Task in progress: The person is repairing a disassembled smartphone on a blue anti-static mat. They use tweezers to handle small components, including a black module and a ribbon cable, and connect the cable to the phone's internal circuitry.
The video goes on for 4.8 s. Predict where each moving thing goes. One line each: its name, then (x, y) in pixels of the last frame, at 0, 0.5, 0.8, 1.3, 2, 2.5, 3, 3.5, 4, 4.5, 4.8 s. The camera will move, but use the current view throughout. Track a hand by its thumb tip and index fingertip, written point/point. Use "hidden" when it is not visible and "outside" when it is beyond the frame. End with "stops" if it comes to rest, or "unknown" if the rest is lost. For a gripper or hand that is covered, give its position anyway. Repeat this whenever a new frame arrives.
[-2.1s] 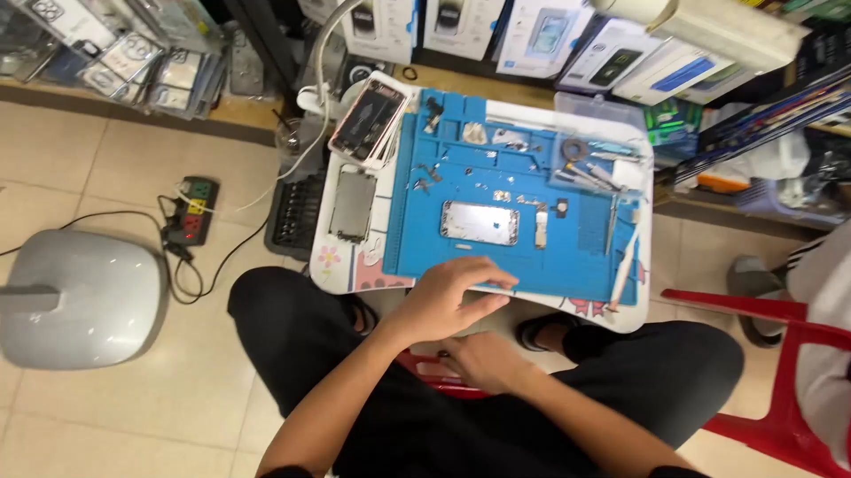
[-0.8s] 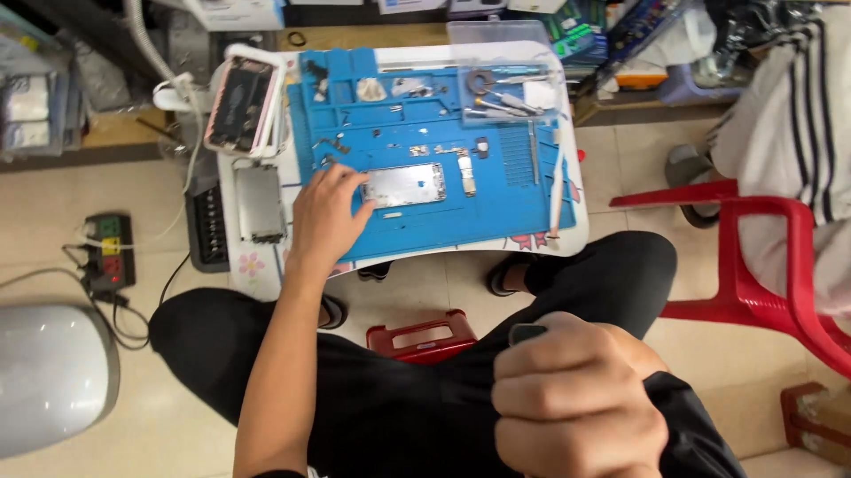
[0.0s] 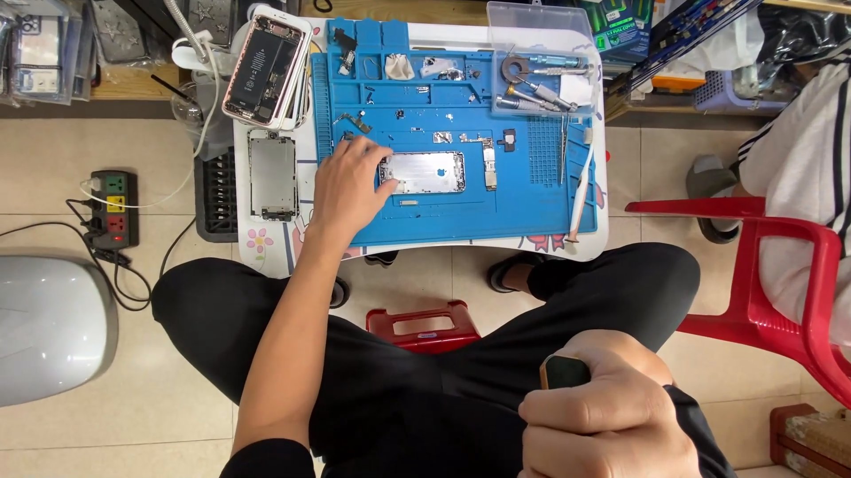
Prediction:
curved metal tweezers: (562, 149) (562, 149) (562, 149) (562, 149) (562, 149) (562, 149) (562, 149) (562, 149) (562, 149) (553, 122) (472, 123)
small dark gold-edged device: (565, 373) (612, 358) (556, 390) hidden hidden hidden hidden hidden hidden hidden hidden
right hand: (546, 420)/(547, 461) (589, 399)/(590, 448) (573, 409)/(527, 359) (435, 267)/(445, 274) (482, 327)/(498, 325) (569, 167)/(580, 173) (578, 180)/(594, 180) (585, 168)/(591, 177) (572, 128)/(579, 139) (546, 126)/(545, 129) (472, 126)/(467, 124)

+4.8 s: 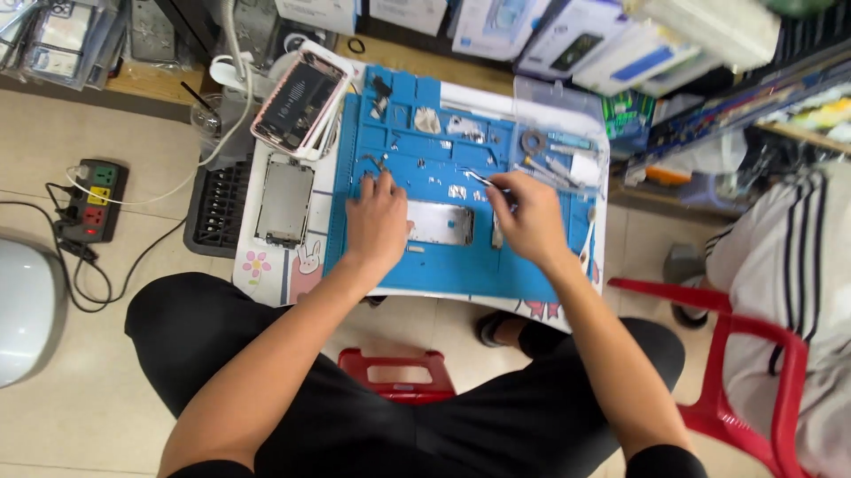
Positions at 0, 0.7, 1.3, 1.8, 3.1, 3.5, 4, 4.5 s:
curved metal tweezers: (489, 185) (420, 139) (477, 178) (496, 213) (490, 213) (497, 211) (491, 206) (486, 211)
left hand: (409, 222)/(396, 200) (405, 215)/(401, 200) (434, 199)/(424, 165) (463, 201)/(465, 190) (451, 187)/(463, 191) (406, 215)/(385, 217) (397, 218)/(392, 224) (398, 197)/(399, 200)
right hand: (490, 188)/(486, 185) (421, 145)/(417, 142) (473, 178)/(464, 178) (493, 209)/(485, 208) (500, 211)/(489, 212) (508, 210)/(493, 203) (503, 208)/(490, 201) (490, 211)/(480, 207)

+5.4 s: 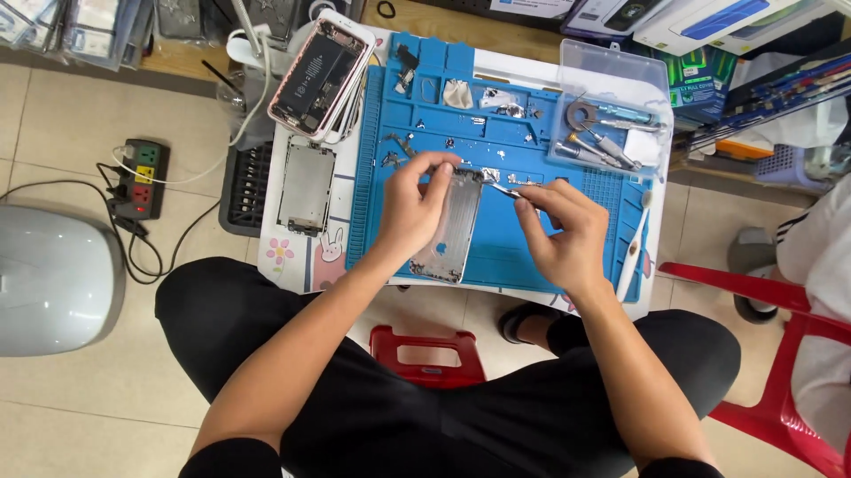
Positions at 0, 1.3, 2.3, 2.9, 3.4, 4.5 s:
silver phone back housing: (449, 226) (449, 232) (455, 235) (451, 239) (454, 238) (460, 200)
curved metal tweezers: (519, 198) (507, 201) (507, 202) (503, 204) (510, 204) (558, 185)
left hand: (446, 168)/(460, 163) (463, 182)/(468, 177) (469, 188)/(474, 182) (460, 197)/(468, 186) (460, 195)/(466, 186) (452, 172)/(462, 169)
right hand: (521, 197)/(511, 192) (512, 201)/(503, 201) (515, 204)/(506, 197) (510, 205)/(502, 202) (516, 206)/(510, 201) (549, 187)/(541, 189)

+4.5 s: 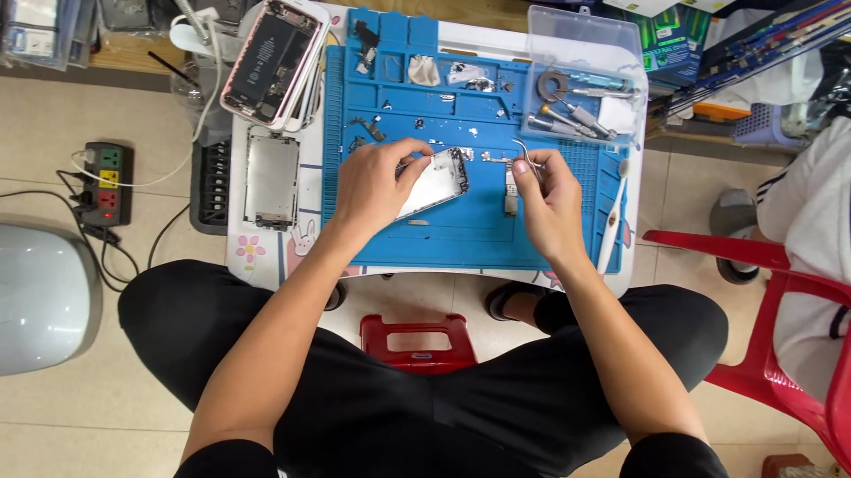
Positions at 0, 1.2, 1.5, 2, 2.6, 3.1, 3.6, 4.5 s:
curved metal tweezers: (531, 161) (507, 172) (522, 165) (534, 164) (514, 155) (496, 195) (486, 172) (414, 109)
black ribbon cable module: (366, 45) (366, 45) (366, 45) hidden hidden (431, 192) (431, 170) (260, 87)
left hand: (420, 156)/(431, 151) (427, 157)/(428, 158) (387, 71)/(396, 71) (361, 80)/(365, 55) (436, 167)/(437, 163) (457, 199)/(450, 190) (457, 186)/(458, 189) (303, 108)/(314, 115)
right hand: (521, 164)/(514, 167) (495, 167)/(493, 167) (514, 165)/(508, 167) (525, 165)/(519, 170) (483, 173)/(493, 150) (469, 195)/(463, 193) (463, 171)/(455, 172) (415, 103)/(415, 104)

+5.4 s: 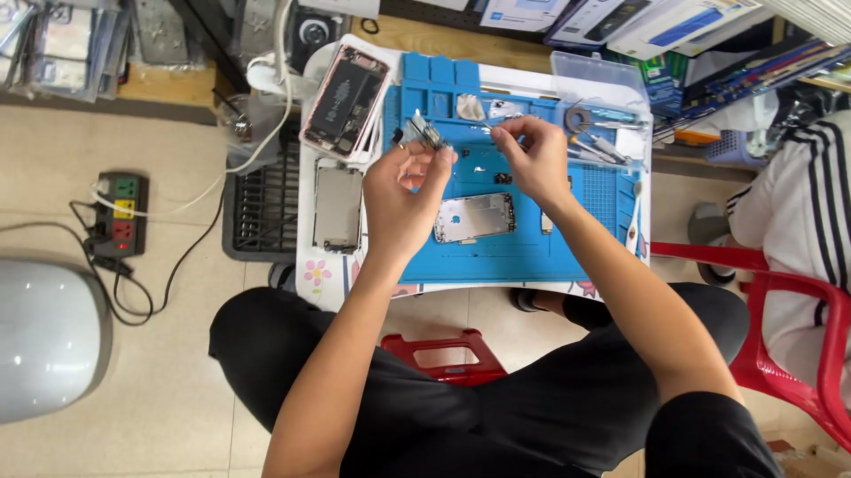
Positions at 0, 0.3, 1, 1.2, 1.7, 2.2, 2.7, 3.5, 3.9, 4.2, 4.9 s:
curved metal tweezers: (503, 134) (568, 158) (569, 210) (573, 212) (577, 211) (578, 211) hidden hidden (586, 197) (560, 208) (560, 208)
black ribbon cable module: (420, 131) (489, 167) (509, 194) (516, 195) (517, 201) (512, 200) (494, 181) (482, 183) (500, 188) (508, 195) (521, 203)
left hand: (449, 152)/(448, 155) (506, 183)/(500, 183) (524, 213)/(529, 199) (527, 209)/(536, 206) (534, 210)/(536, 202) (531, 210)/(530, 199) (512, 192)/(518, 188) (499, 193)/(503, 184) (513, 198)/(524, 187) (518, 203)/(530, 189) (534, 206)/(540, 189)
right hand: (496, 130)/(495, 132) (572, 162)/(568, 161) (571, 210)/(568, 211) (571, 210)/(568, 212) (572, 206)/(567, 205) (570, 207)/(570, 207) (760, 474)/(830, 475) outside/(840, 418) (607, 202)/(567, 199) (562, 211)/(553, 205) (561, 212)/(554, 206)

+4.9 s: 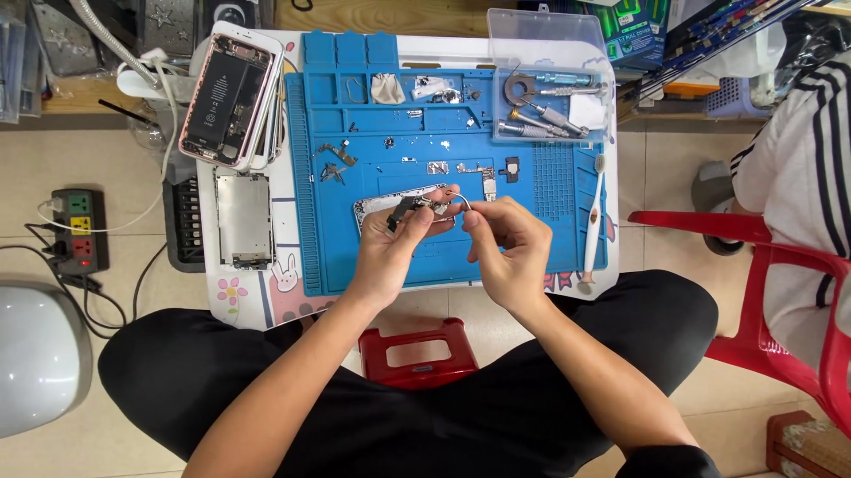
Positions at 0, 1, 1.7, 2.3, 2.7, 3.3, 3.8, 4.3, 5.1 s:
black ribbon cable module: (415, 208) (425, 187) (420, 185) (408, 190) (418, 192) (421, 195) (417, 195) (417, 195) (406, 200)

